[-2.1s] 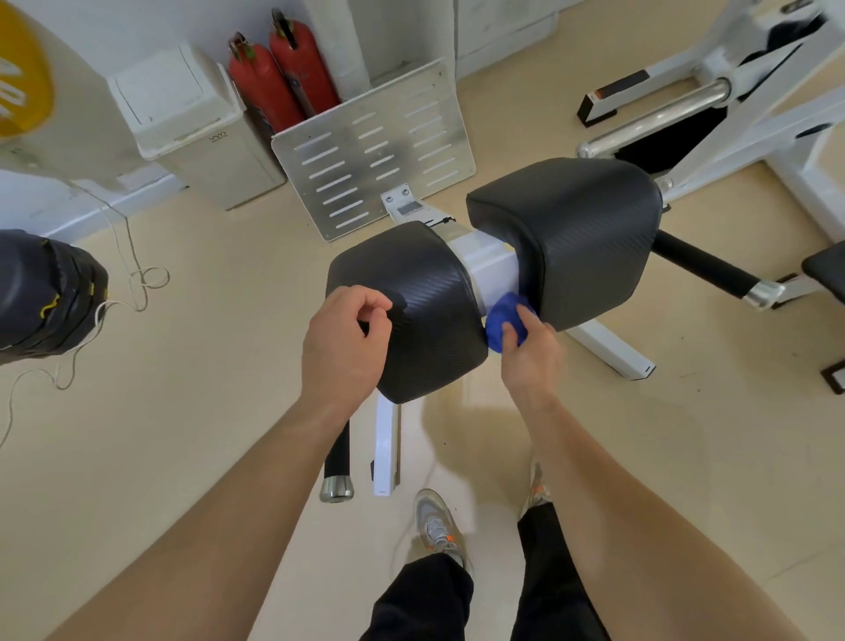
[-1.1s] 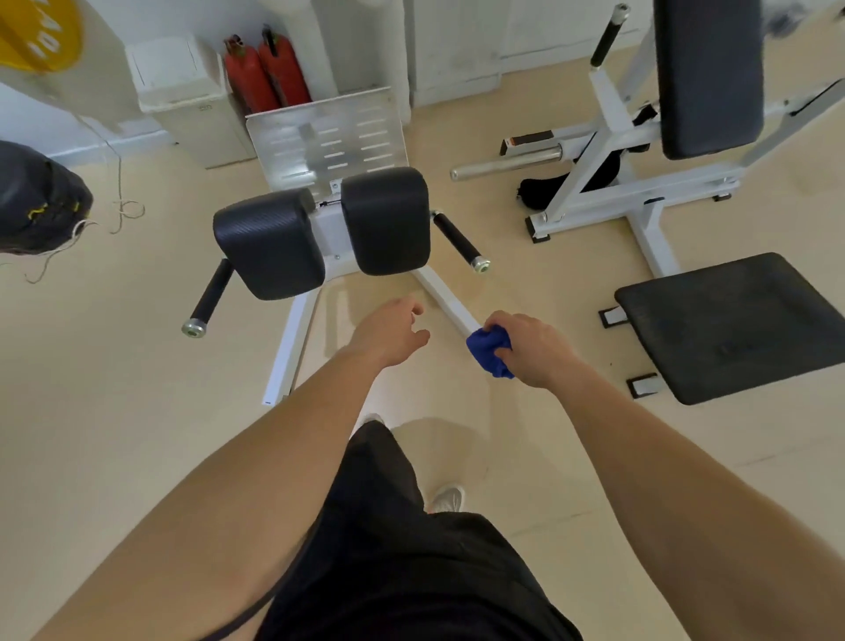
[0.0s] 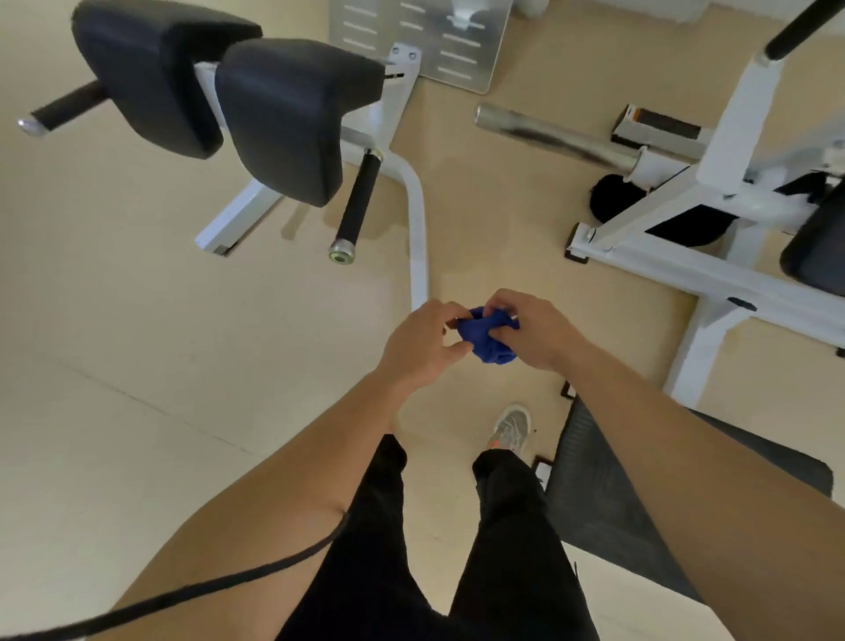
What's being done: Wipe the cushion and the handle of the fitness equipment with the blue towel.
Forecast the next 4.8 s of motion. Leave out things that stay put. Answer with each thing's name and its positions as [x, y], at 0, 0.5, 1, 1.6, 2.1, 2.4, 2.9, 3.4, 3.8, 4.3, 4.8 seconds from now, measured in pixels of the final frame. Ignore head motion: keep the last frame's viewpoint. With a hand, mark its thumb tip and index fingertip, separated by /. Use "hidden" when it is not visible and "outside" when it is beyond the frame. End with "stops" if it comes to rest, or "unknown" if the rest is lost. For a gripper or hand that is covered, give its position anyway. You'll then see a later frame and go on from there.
blue towel: [487, 334] [457, 331] [442, 295] [417, 286] [421, 296] [420, 290] [419, 265] [420, 326] [419, 290] [420, 276] [417, 239]
left hand: [468, 343]/[470, 321] [453, 319]/[448, 317] [441, 291]/[439, 276] [403, 278]/[406, 277] [409, 296]/[400, 290] [414, 287]/[419, 288] [413, 264]/[415, 273] [415, 323]/[419, 331] [412, 284]/[416, 290] [413, 271]/[416, 279] [412, 232]/[416, 242]
right hand: [502, 330]/[488, 323] [470, 315]/[467, 311] [436, 283]/[438, 278] [426, 267]/[422, 270] [430, 286]/[438, 275] [425, 289]/[427, 282] [424, 268]/[428, 258] [425, 324]/[432, 308] [423, 285]/[429, 274] [425, 270]/[430, 266] [424, 233]/[425, 225]

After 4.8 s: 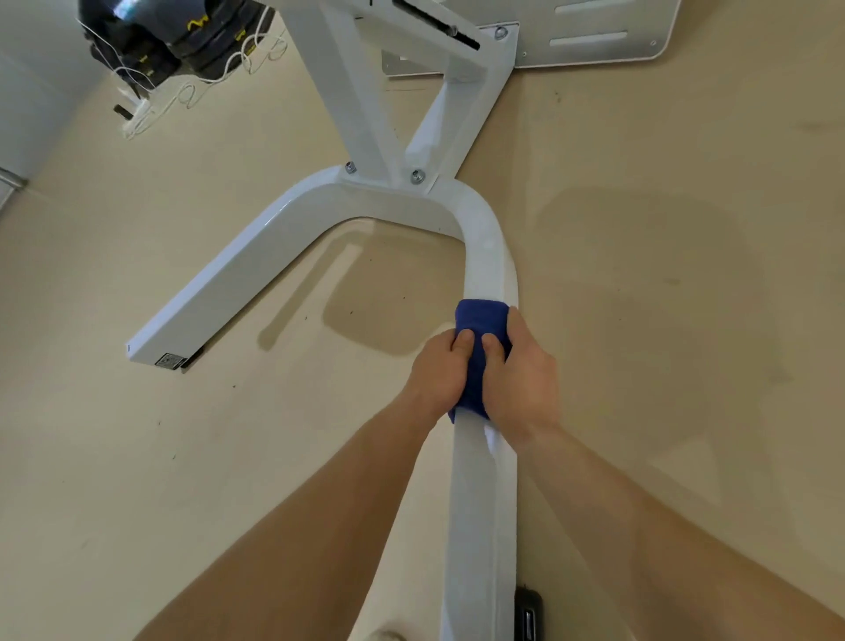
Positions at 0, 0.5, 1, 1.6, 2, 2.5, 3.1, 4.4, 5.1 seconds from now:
blue towel: [479, 350] [477, 231] [450, 206] [486, 322] [482, 465] [479, 432] [482, 268] [481, 241] [476, 541]
left hand: [465, 331]/[478, 356] [470, 220]/[483, 242] [446, 193]/[461, 202] [474, 316]/[482, 314] [456, 432]/[452, 416] [458, 415]/[473, 430] [469, 255]/[480, 281] [469, 241]/[484, 254] [437, 528]/[435, 554]
right hand: [496, 334]/[503, 313] [490, 202]/[481, 208] [459, 172]/[462, 192] [498, 308]/[499, 307] [511, 444]/[521, 411] [490, 430]/[500, 395] [501, 253]/[499, 246] [482, 242]/[499, 220] [485, 567]/[503, 493]

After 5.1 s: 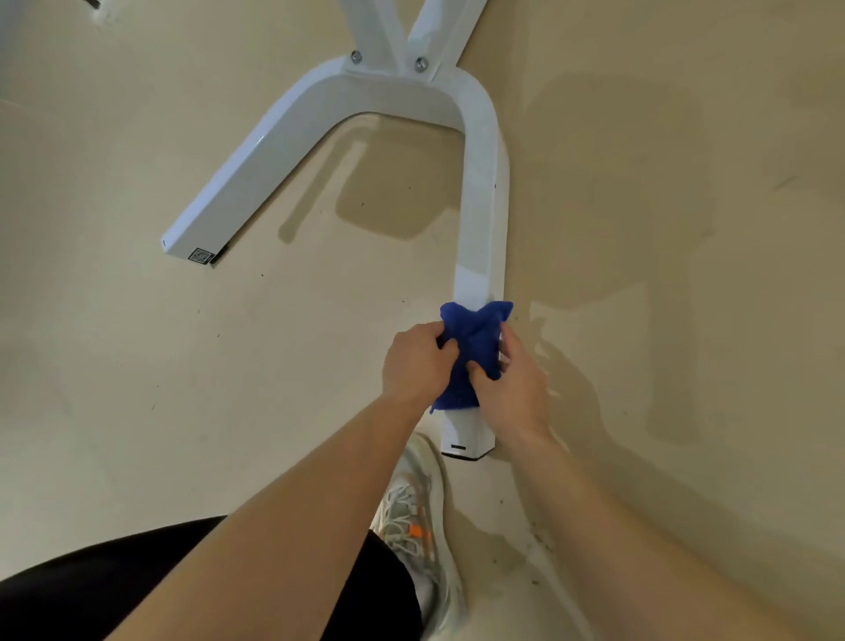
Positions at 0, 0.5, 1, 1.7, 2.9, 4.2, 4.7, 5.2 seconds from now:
blue towel: [471, 350] [482, 345] [482, 300] [492, 148] [475, 326] [495, 366] outside hidden
left hand: [443, 344]/[442, 357] [466, 347]/[464, 315] [468, 301]/[465, 261] [483, 148]/[479, 114] [453, 325]/[463, 319] [481, 348]/[493, 336] [607, 618]/[615, 603] unknown
right hand: [477, 365]/[491, 320] [486, 370]/[482, 350] [489, 315]/[502, 284] [505, 159]/[497, 157] [486, 337]/[500, 300] [512, 371]/[510, 312] outside unknown

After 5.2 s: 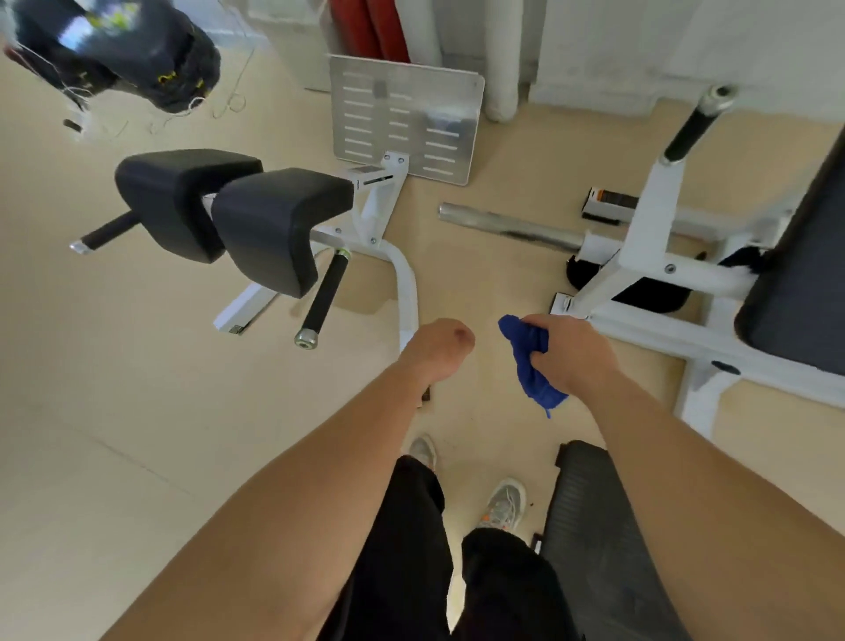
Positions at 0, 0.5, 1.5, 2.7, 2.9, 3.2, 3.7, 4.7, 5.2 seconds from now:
blue towel: [531, 362] [432, 208] [235, 118] outside outside [276, 18] [344, 35] [421, 137] [401, 219]
left hand: [461, 338]/[465, 349] [342, 235]/[355, 249] [190, 199]/[204, 208] [234, 41]/[251, 56] [267, 56]/[279, 67] [291, 56]/[300, 71] [391, 63]/[398, 74] [439, 158]/[439, 162] [399, 226]/[395, 231]
right hand: [550, 355]/[522, 350] [443, 184]/[417, 195] [220, 103]/[206, 109] outside outside/[233, 7] [262, 13]/[248, 39] [331, 33]/[323, 63] [414, 135]/[410, 152] [399, 216]/[393, 226]

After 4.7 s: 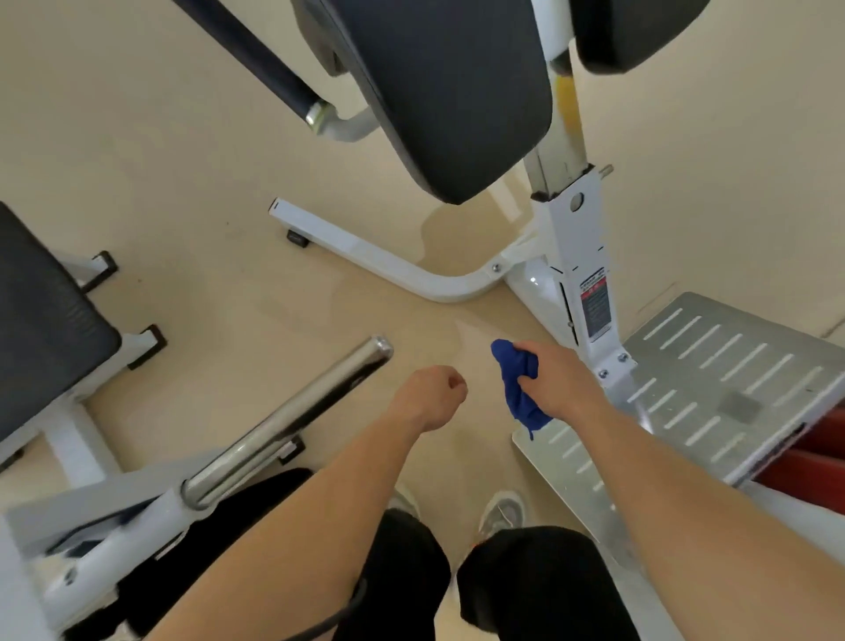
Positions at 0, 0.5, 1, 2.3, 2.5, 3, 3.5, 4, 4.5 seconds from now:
blue towel: [520, 385] [480, 308] [451, 293] [429, 284] [428, 283] [433, 281] [467, 281] [446, 287] [491, 287]
left hand: [459, 387]/[464, 388] [470, 300]/[469, 291] [438, 277]/[436, 272] [422, 271]/[422, 267] [420, 270]/[417, 268] [432, 289]/[427, 265] [462, 294]/[456, 274] [439, 295]/[435, 274] [478, 286]/[476, 279]
right hand: [530, 377]/[509, 354] [488, 309]/[473, 289] [466, 288]/[464, 272] [438, 282]/[445, 277] [434, 279]/[441, 276] [440, 290]/[451, 268] [489, 283]/[479, 268] [458, 296]/[455, 284] [497, 297]/[506, 294]

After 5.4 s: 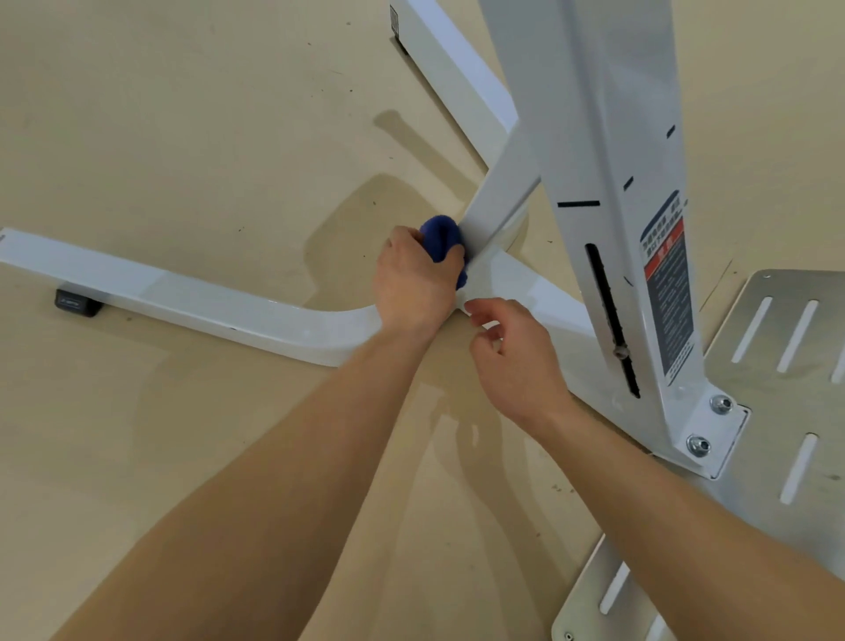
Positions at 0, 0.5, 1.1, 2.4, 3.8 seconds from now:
blue towel: [444, 246] [492, 218] [505, 188] [457, 390] [521, 319]
left hand: [452, 249]/[426, 246] [497, 206]/[477, 215] [507, 189]/[494, 190] [450, 402]/[444, 368] [484, 369]/[496, 350]
right hand: [485, 334]/[466, 302] [501, 337]/[481, 312] [514, 351]/[493, 328] [467, 373]/[477, 364] [523, 394]/[520, 364]

